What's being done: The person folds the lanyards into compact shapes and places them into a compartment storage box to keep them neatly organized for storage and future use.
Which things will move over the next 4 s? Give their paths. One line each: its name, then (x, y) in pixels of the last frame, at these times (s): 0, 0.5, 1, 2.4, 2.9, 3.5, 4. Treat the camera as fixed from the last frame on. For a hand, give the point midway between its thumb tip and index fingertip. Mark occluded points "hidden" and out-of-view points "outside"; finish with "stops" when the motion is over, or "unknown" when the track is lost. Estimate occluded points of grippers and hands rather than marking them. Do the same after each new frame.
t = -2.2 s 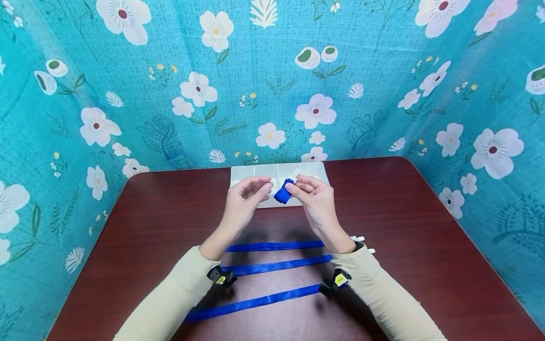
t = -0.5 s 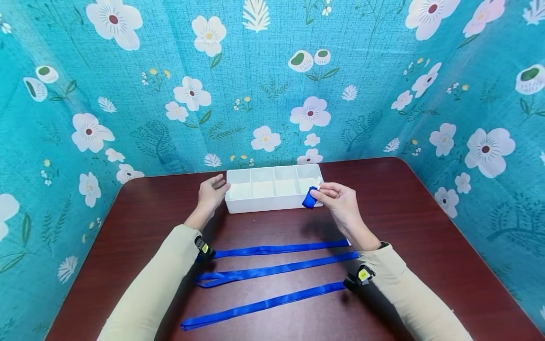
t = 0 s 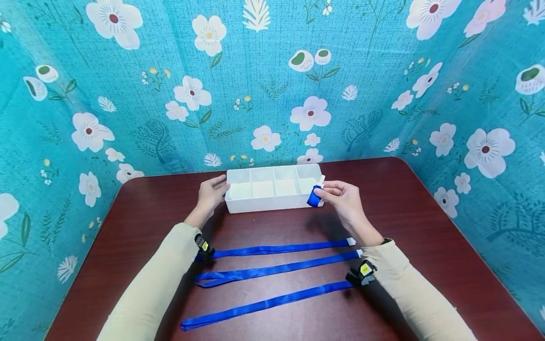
blue lanyard with white clip: (315, 196) (320, 188) (317, 179) (307, 190) (305, 190) (307, 185) (307, 185)
right hand: (324, 187) (327, 178) (324, 170) (311, 183) (310, 180) (310, 171) (319, 169)

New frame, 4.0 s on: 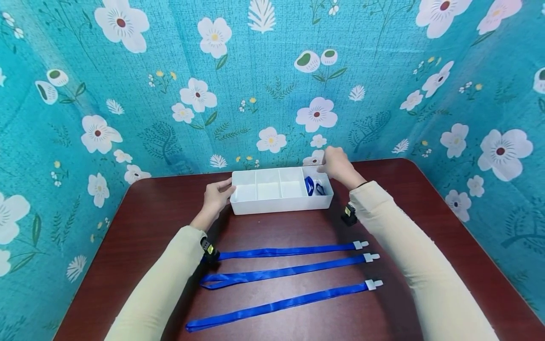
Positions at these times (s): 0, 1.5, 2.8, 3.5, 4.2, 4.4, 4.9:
left hand: (237, 182) (229, 196) (216, 256) (210, 258) stops
right hand: (325, 171) (350, 198) (358, 244) (358, 246) stops

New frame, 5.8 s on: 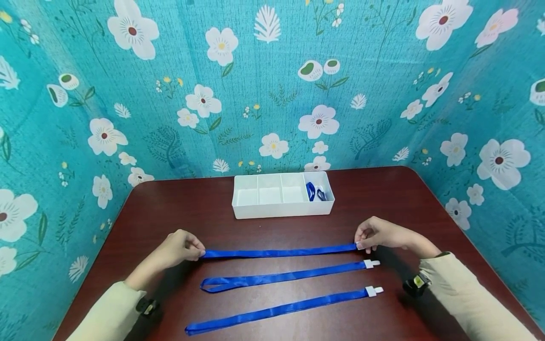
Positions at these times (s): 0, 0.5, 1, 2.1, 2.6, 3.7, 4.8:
blue lanyard with white clip: (280, 253) (281, 253) (281, 252) (281, 253) (282, 253) (281, 254) (277, 237)
left hand: (208, 254) (210, 249) (212, 242) (231, 226) (248, 218) (271, 219) (281, 212)
right hand: (362, 246) (363, 240) (362, 236) (342, 226) (327, 222) (297, 220) (286, 214)

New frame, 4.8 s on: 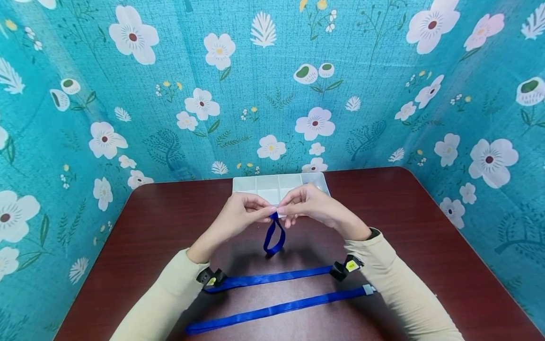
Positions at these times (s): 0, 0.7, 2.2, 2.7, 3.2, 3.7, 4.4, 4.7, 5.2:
blue lanyard with white clip: (274, 235) (279, 227) (276, 220) (282, 216) (287, 210) stops
left hand: (278, 211) (281, 209) (286, 227) (283, 234) (274, 233) (263, 230) (253, 227) (254, 222) (252, 216)
right hand: (283, 213) (282, 209) (292, 201) (302, 194) (320, 192) (339, 196) (340, 203) (340, 204) (335, 206)

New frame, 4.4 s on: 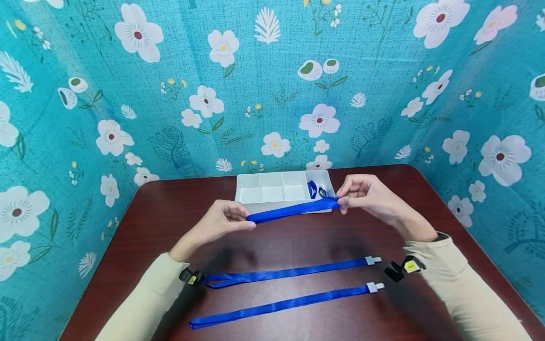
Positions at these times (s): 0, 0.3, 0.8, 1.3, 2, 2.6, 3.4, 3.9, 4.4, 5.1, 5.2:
blue lanyard with white clip: (293, 210) (295, 209) (294, 209) (291, 208) (290, 208) (288, 207) (287, 208) (285, 207) (283, 205) (281, 199) (281, 197)
left hand: (257, 224) (257, 219) (256, 214) (256, 211) (261, 210) (267, 208) (278, 207) (284, 207) (287, 203) (287, 198) (287, 197)
right hand: (344, 201) (344, 202) (339, 203) (334, 205) (327, 205) (316, 205) (303, 207) (295, 208) (289, 206) (288, 200) (287, 199)

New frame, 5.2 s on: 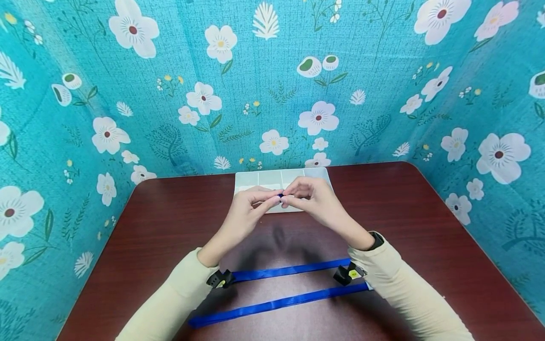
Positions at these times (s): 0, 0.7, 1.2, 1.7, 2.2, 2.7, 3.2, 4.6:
blue lanyard with white clip: (280, 196) (279, 187) (278, 185) (278, 187) (280, 190) (280, 190) (284, 193) (286, 202)
left hand: (287, 196) (286, 196) (287, 197) (278, 182) (273, 181) (274, 190) (272, 196) (272, 202)
right hand: (287, 198) (287, 197) (291, 194) (297, 191) (301, 194) (305, 193) (310, 194) (308, 202)

